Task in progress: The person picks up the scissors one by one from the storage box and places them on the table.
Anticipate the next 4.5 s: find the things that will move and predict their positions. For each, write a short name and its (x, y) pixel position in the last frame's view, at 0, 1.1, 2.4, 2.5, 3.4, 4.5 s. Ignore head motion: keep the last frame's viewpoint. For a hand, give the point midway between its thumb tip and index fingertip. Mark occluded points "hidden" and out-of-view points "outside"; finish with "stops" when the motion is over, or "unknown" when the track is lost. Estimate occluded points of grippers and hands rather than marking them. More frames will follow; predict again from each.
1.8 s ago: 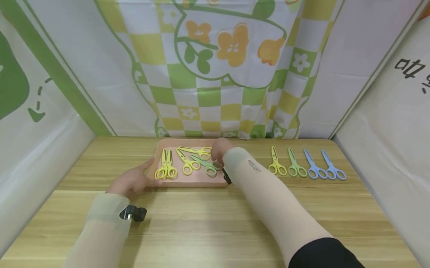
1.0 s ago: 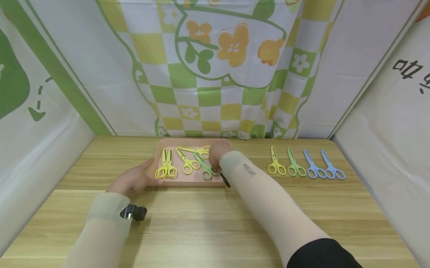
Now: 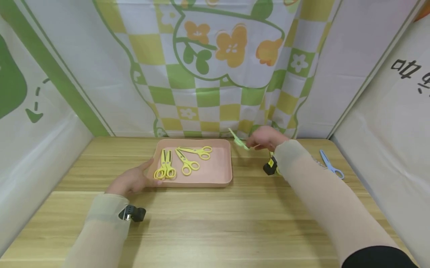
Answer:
green scissors: (239, 141) (252, 160) stops
yellow scissors: (197, 152) (197, 152) (197, 152) (197, 152) (203, 159) (206, 162)
right hand: (240, 146) (248, 158) (224, 147) (215, 150) (205, 166) (215, 163)

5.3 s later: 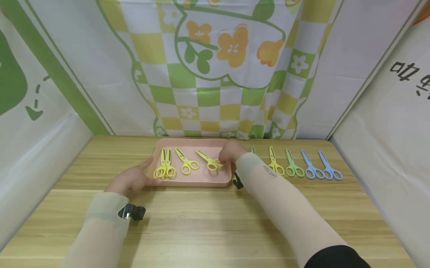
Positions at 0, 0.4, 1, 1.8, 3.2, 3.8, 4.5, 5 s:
yellow scissors: (210, 161) (224, 146) (245, 182) (244, 198) (333, 201) (333, 200) (336, 202) (336, 202)
right hand: (220, 159) (234, 149) (254, 178) (237, 200) (322, 206) (322, 203) (209, 172) (180, 177)

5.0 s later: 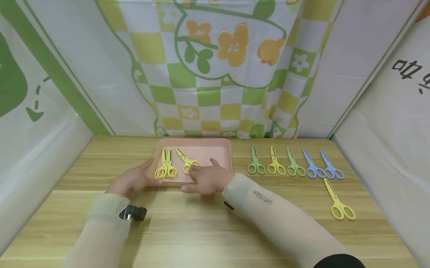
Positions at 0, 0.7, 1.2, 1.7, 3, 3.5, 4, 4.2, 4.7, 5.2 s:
yellow scissors: (187, 161) (200, 162) (203, 163) (204, 168) (258, 202) (264, 206) (274, 203) (287, 203) (302, 200) (303, 197)
right hand: (181, 177) (197, 165) (211, 165) (211, 167) (266, 199) (264, 204) (270, 211) (282, 210) (296, 207) (295, 199)

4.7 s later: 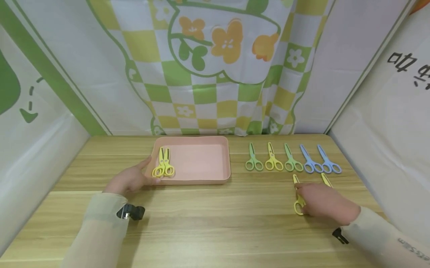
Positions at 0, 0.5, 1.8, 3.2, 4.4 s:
yellow scissors: (166, 163) (166, 163) (165, 161) (188, 163) (223, 146)
right hand: (293, 203) (292, 195) (156, 179) (198, 166) (227, 153)

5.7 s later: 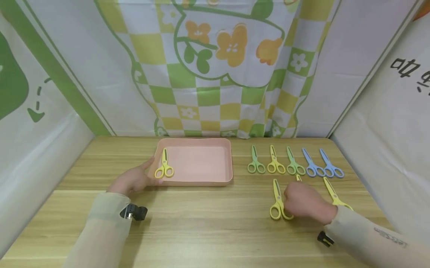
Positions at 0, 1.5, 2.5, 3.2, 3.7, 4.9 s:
yellow scissors: (279, 202) (275, 192) stops
yellow scissors: (164, 165) (164, 165) (169, 167) (187, 162) (196, 174) (241, 160)
right hand: (285, 202) (167, 184) (158, 184) (188, 170) (199, 169) (246, 164)

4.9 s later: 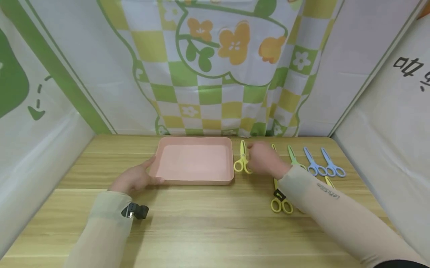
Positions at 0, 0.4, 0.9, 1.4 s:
yellow scissors: (243, 159) (246, 193) stops
right hand: (247, 163) (253, 194) (248, 194) (242, 199)

